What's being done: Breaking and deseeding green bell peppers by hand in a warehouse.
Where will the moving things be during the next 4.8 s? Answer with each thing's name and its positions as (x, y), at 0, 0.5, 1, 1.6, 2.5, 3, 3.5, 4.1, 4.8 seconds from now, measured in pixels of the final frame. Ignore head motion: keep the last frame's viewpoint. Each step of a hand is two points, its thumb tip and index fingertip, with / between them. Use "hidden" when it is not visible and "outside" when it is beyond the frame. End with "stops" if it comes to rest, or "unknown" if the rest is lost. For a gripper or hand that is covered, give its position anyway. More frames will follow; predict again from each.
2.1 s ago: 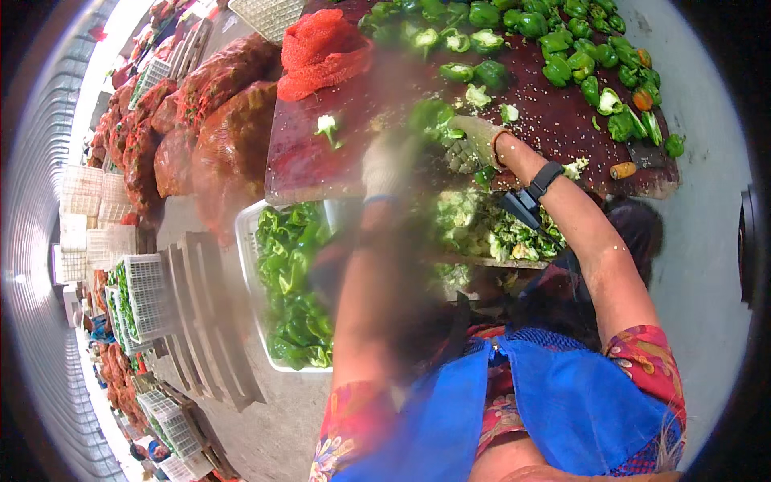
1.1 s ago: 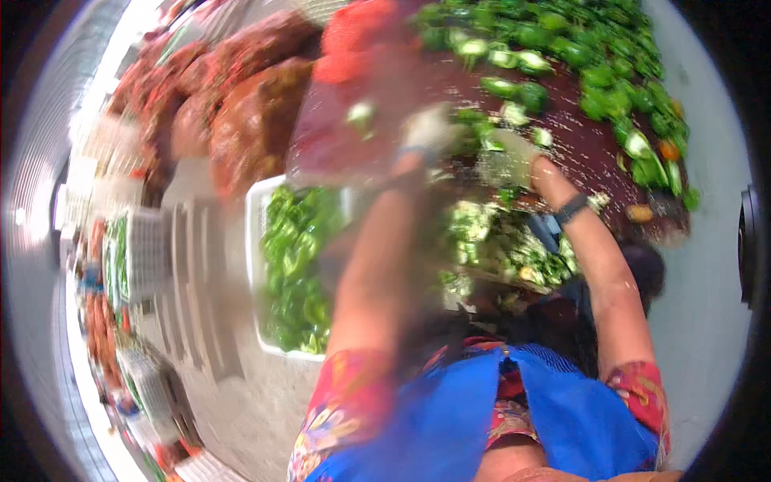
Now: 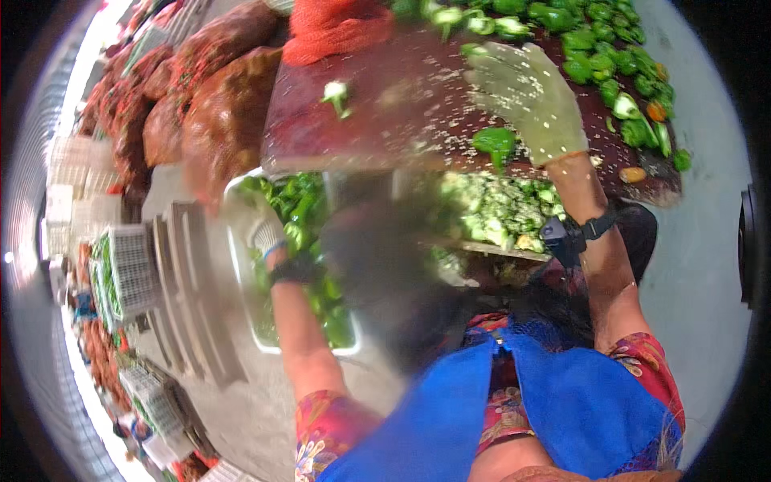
green pepper piece: (494, 145) (494, 145) (512, 132) (263, 178) hidden hidden hidden hidden hidden
green pepper half: (475, 51) (475, 51) (475, 51) (475, 51) (475, 51) (475, 51) (471, 52) (470, 65) (547, 143)
pale pepper core: (501, 81) (501, 81) (501, 81) (501, 81) (515, 97) hidden hidden hidden hidden
left hand: (273, 199)/(250, 190) (429, 144)/(452, 112) (505, 138)/(509, 131) (267, 194)/(243, 174) (525, 102)/(523, 93) (387, 89)/(376, 77) (488, 62)/(483, 61) (476, 79)/(475, 71) (552, 159)/(548, 136)
right hand: (551, 69)/(522, 64) (546, 141)/(538, 138) (558, 132)/(547, 125) (622, 151)/(597, 139) (537, 99)/(530, 89) (596, 153)/(591, 148) (559, 138)/(547, 141) (555, 119)/(542, 122) (538, 121)/(524, 123)

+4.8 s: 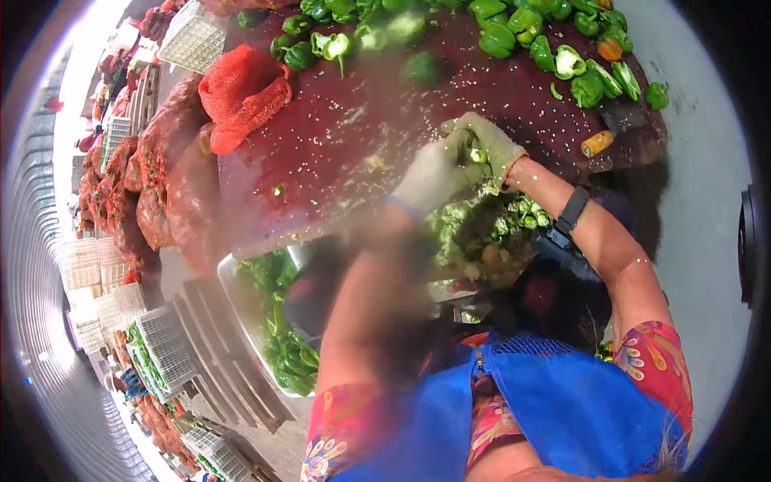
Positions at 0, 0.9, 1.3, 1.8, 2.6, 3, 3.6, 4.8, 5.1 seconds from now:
green pepper half: (472, 151) (469, 136) (465, 126) (491, 116) (512, 107) (533, 110) (560, 113) (489, 112) (494, 129)
green pepper half: (407, 28) (407, 28) (407, 28) (407, 28) hidden hidden hidden (486, 84) (484, 82)
left hand: (482, 169)/(473, 141) (466, 160)/(457, 154) (476, 137)/(474, 137) (428, 125)/(427, 113) (419, 14)/(417, 10) (437, 27)/(432, 23) (442, 28)/(433, 25) (499, 126)/(473, 102) (504, 152)/(478, 108)
right hand: (459, 126)/(447, 132) (470, 113)/(452, 106) (474, 126)/(458, 107) (500, 102)/(490, 86) (518, 96)/(503, 84) (543, 99)/(524, 87) (568, 105)/(547, 95) (495, 94)/(499, 87) (502, 82)/(502, 83)

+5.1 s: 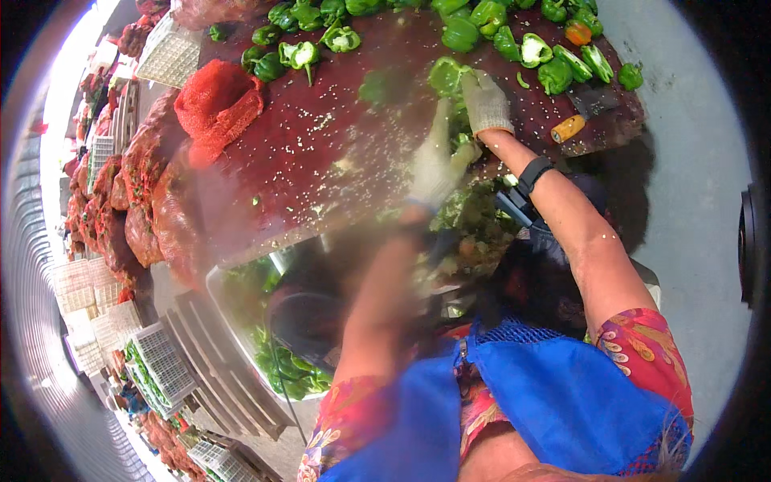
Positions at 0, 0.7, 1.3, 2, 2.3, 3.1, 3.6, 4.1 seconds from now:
green pepper half: (460, 123) (464, 115) (434, 126) (448, 142) (464, 61) (439, 104) (445, 90) (425, 107)
green pepper half: (447, 77) (456, 70) (421, 93) (420, 99) (460, 46) (430, 100) (442, 87) (410, 106)
left hand: (470, 146)/(442, 104) (433, 191)/(427, 169) (451, 132)/(442, 120) (438, 133)/(452, 132) (411, 129)/(373, 110) (410, 103)/(399, 102) (471, 169)/(456, 135) (416, 122)/(406, 98)
right hand: (465, 76)/(467, 77) (466, 74)/(459, 79) (443, 85)/(445, 78) (441, 94)/(434, 80) (473, 55)/(471, 38) (457, 89)/(451, 73) (458, 81)/(453, 59) (451, 74)/(442, 57)

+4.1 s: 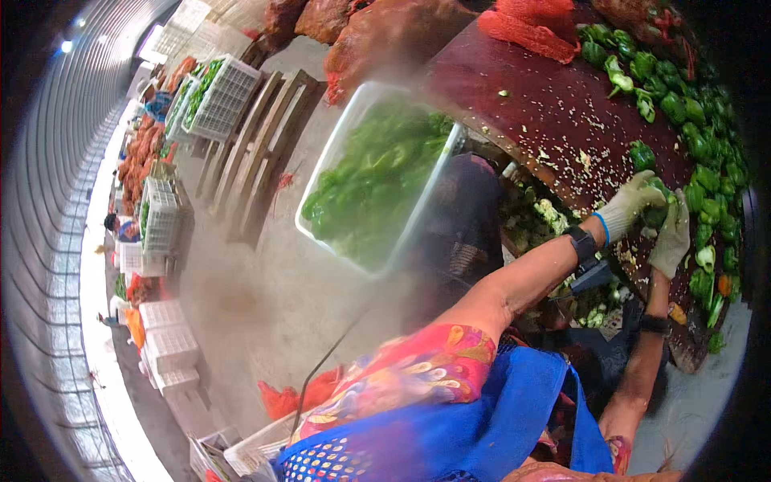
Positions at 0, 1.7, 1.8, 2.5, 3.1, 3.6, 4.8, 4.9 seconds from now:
dark green pepper: (642, 157) (644, 167) (642, 166) (657, 157) (673, 179) stops
green pepper half with stem: (619, 78) (619, 78) (619, 78) (622, 80) (624, 81) (619, 130) (652, 209) (644, 214)
left hand: (660, 204)/(661, 187) (478, 89)/(473, 89) (507, 86)/(504, 85) (626, 96)/(622, 95) (635, 103)/(630, 96) (618, 153)/(617, 146) (639, 232)/(648, 216) (638, 243)/(659, 221)
right hand: (678, 209)/(683, 196) (641, 168)/(646, 153) (640, 167)/(644, 153) (657, 151)/(661, 139) (668, 208)/(666, 195) (674, 226)/(662, 214) (646, 199)/(645, 191) (650, 201)/(646, 196)

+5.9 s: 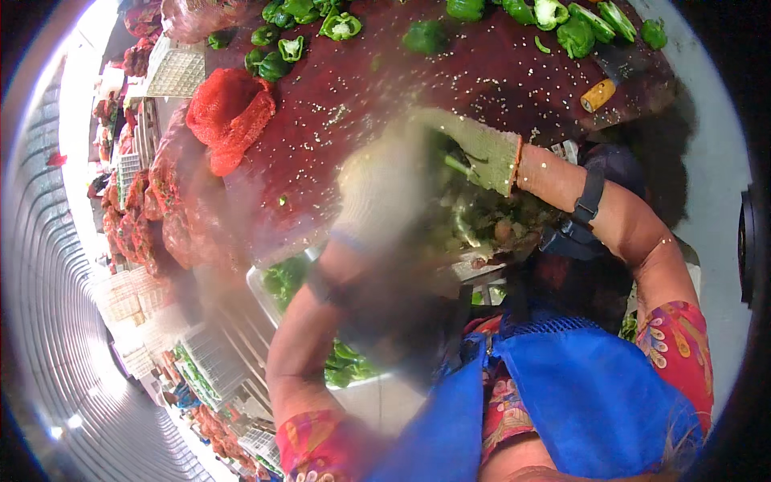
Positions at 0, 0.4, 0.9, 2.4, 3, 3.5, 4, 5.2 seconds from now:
green pepper half with stem: (443, 157) (457, 175) (435, 157) (453, 128) (455, 117) (455, 95) (466, 94) (470, 124)
left hand: (451, 179)/(426, 146) (461, 196)/(439, 171) (459, 189)/(423, 156) (438, 130)/(435, 117) (425, 116)/(430, 112) (442, 182)/(424, 149) (486, 146)/(469, 125) (480, 146)/(475, 142)
right hand: (417, 124)/(409, 151) (436, 153)/(432, 178) (426, 166)/(435, 148) (436, 102)/(438, 112) (442, 101)/(448, 84) (447, 55)/(431, 71) (454, 45)/(428, 78) (469, 105)/(451, 100)

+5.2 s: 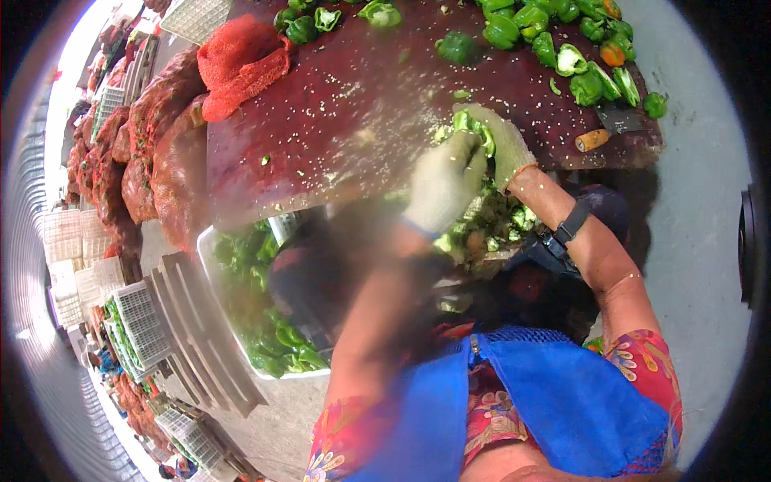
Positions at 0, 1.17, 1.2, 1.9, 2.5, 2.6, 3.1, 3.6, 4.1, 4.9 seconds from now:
dark green pepper: (458, 48) (458, 48) (458, 48) (458, 48) (458, 48) (458, 48) (458, 48) (469, 67) (502, 87) hidden
green pepper half with stem: (473, 133) (370, 153) (335, 185) hidden hidden hidden hidden hidden hidden hidden
small green pepper half: (381, 14) (381, 14) (381, 14) (381, 14) (381, 14) (381, 14) (381, 14) (428, 67) (459, 80) (479, 72)
bunch of green peppers: (298, 27) (298, 27) (298, 27) (298, 27) (298, 27) (304, 10) (332, 15) (389, 30) (425, 41) (417, 53)
left hand: (481, 152)/(475, 149) (362, 154)/(351, 129) (329, 182)/(320, 159) (274, 315)/(258, 310) (291, 41)/(293, 30) (304, 14)/(295, 6) outside (385, 15)/(382, 2) (437, 25)/outside (461, 76)/(478, 41)
right hand: (476, 117)/(459, 109) (488, 108)/(451, 83) (488, 104)/(452, 84) (494, 107)/(478, 107) (513, 90)/(495, 97) (511, 77)/(499, 71) (482, 41)/(474, 30) (466, 69)/(461, 55) (493, 72)/(496, 58) (520, 67)/(484, 81)

